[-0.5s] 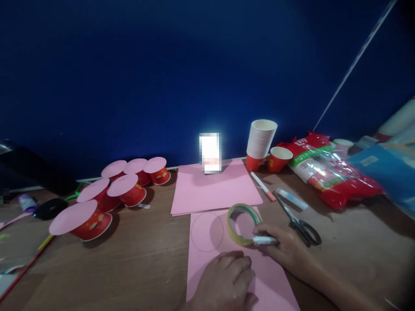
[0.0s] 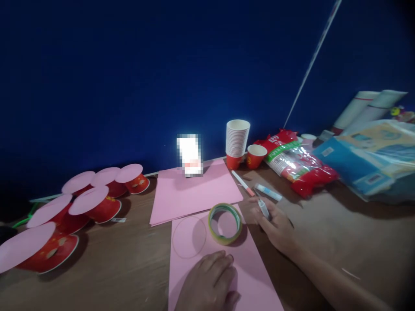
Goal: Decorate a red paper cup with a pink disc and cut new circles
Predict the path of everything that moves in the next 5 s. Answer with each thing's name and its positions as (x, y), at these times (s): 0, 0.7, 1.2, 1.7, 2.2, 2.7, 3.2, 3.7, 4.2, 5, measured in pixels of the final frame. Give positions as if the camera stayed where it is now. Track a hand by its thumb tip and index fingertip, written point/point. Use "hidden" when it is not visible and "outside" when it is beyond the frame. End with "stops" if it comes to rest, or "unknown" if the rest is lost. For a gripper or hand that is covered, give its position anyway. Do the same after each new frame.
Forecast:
white marker pen: (261, 206) (245, 239) (247, 240) (247, 241) (247, 242) (246, 241) (246, 241) (245, 241) (247, 238) (263, 214)
left hand: (234, 286)/(237, 270) (237, 289)/(237, 269) (239, 292)/(235, 272) (239, 294)/(234, 272) (239, 293)/(234, 274) (247, 307)/(237, 271) outside/(239, 272) outside/(240, 272) (225, 254)/(230, 239) (246, 241)/(236, 215)
right hand: (255, 208)/(249, 201) (241, 241)/(231, 233) (241, 239)/(231, 236) (240, 239)/(231, 237) (238, 240)/(230, 238) (239, 240)/(229, 236) (240, 241)/(230, 238) (241, 240)/(231, 238) (239, 240)/(233, 228) (255, 216)/(249, 206)

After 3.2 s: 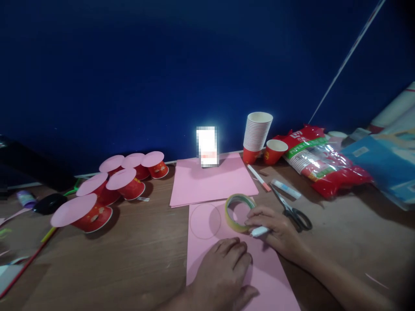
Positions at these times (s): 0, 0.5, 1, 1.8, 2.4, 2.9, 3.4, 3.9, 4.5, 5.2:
white marker pen: (261, 231) (260, 231) (263, 227) (281, 207) (243, 170) (235, 173) (248, 183) stops
left hand: (259, 293)/(252, 257) (260, 295)/(254, 258) (241, 238)/(247, 226) (260, 231)/(252, 206) (258, 229)/(253, 206) (255, 218)/(254, 208) (256, 220)/(255, 215) (252, 219)/(254, 221) (254, 220)/(255, 219) (255, 219)/(254, 213)
right hand: (255, 230)/(245, 226) (255, 229)/(246, 226) (254, 229)/(249, 216) (272, 208)/(266, 198) (244, 191)/(237, 166) (231, 174)/(231, 171) (245, 182)/(245, 180) (245, 181)/(245, 179) (244, 183)/(243, 182) (245, 185)/(242, 181)

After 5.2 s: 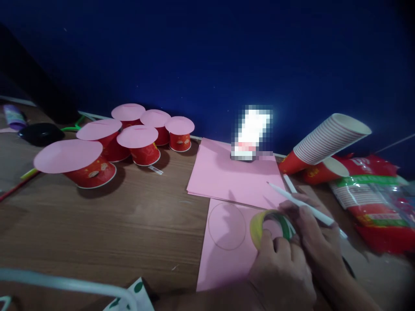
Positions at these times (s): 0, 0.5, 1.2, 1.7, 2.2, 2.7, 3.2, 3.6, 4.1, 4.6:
yellow-green tape roll: (272, 232) (273, 233) (271, 233) (272, 234) (274, 231) (279, 231) (279, 231) (290, 239) (297, 246) (292, 243)
white marker pen: (302, 205) (261, 196) (248, 204) (251, 201) (275, 195) (324, 229) (339, 269) (340, 273) (342, 272) (364, 279)
left hand: (306, 255)/(299, 242) (302, 253)/(297, 238) (304, 253)/(299, 236) (307, 257)/(302, 240) (304, 257)/(303, 236) (287, 253)/(301, 234) (286, 256)/(297, 237) (295, 261)/(304, 244) (302, 266)/(307, 266) (306, 269)/(311, 224)
right hand: (301, 205)/(295, 196) (257, 191)/(255, 200) (242, 202)/(247, 213) (243, 197)/(249, 208) (273, 189)/(275, 199) (321, 223)/(315, 232) (341, 270)/(325, 266) (339, 270)/(330, 277) (340, 272)/(327, 272) (371, 284)/(346, 268)

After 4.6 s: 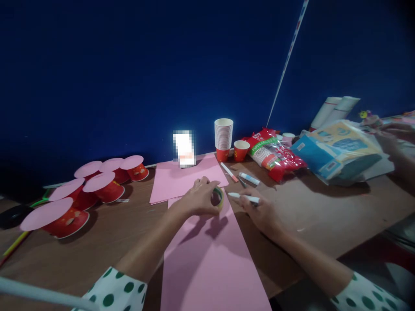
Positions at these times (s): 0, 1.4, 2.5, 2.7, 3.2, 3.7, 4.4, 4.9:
white marker pen: (243, 197) (248, 192) (216, 188) (216, 187) (217, 187) (217, 187) (219, 184) (265, 167)
left hand: (219, 208)/(221, 184) (221, 205)/(214, 180) (224, 245)/(215, 235) (224, 243)/(216, 232) (217, 236)/(216, 229) (217, 234)/(215, 228) (223, 243)/(217, 229) (218, 238)/(222, 232)
right hand: (242, 196)/(239, 197) (244, 198)/(239, 193) (205, 208)/(208, 186) (206, 208)/(208, 184) (206, 208)/(210, 186) (205, 209)/(210, 187) (206, 211)/(213, 183) (258, 167)/(258, 160)

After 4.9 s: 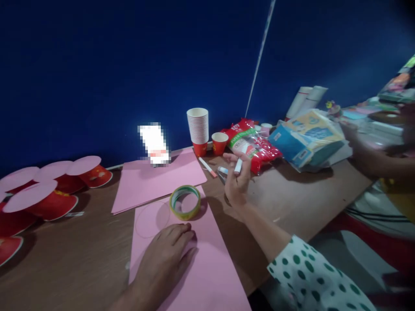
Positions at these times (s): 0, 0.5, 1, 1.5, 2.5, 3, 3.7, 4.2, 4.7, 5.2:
white marker pen: (241, 162) (248, 160) (235, 166) (230, 166) (146, 250) (154, 238) (154, 237) (156, 236) (167, 238) (186, 240)
left hand: (193, 244)/(198, 236) (194, 248)/(198, 239) (183, 219)/(190, 186) (184, 214)/(191, 198) (187, 217)/(191, 194) (183, 216)/(188, 195) (185, 215)/(187, 196) (184, 218)/(188, 196) (185, 221)/(190, 195) (188, 219)/(193, 193)
right hand: (233, 162)/(234, 154) (239, 166)/(238, 154) (227, 170)/(226, 159) (223, 172)/(222, 161) (153, 244)/(145, 235) (161, 228)/(158, 231) (161, 224)/(159, 231) (165, 226)/(160, 231) (169, 237)/(162, 232) (189, 242)/(180, 241)

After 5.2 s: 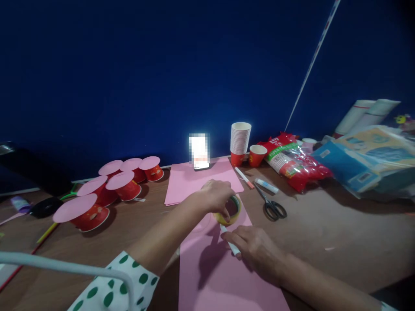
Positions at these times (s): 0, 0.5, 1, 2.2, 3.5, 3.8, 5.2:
yellow-green tape roll: (227, 209) (228, 208) (229, 208) (231, 208) (223, 193) (225, 202) (307, 205)
white marker pen: (230, 241) (248, 229) (256, 213) (259, 202) (275, 194) (280, 200) (265, 173)
left hand: (231, 222)/(234, 199) (233, 218)/(236, 200) (229, 219)/(232, 202) (231, 218)/(233, 203) (224, 201)/(219, 170) (228, 216)/(220, 171) unknown
right hand: (232, 244)/(225, 240) (246, 234)/(238, 228) (254, 211)/(249, 217) (256, 200)/(250, 203) (279, 192)/(273, 192) (267, 213)/(267, 201) (264, 183)/(263, 181)

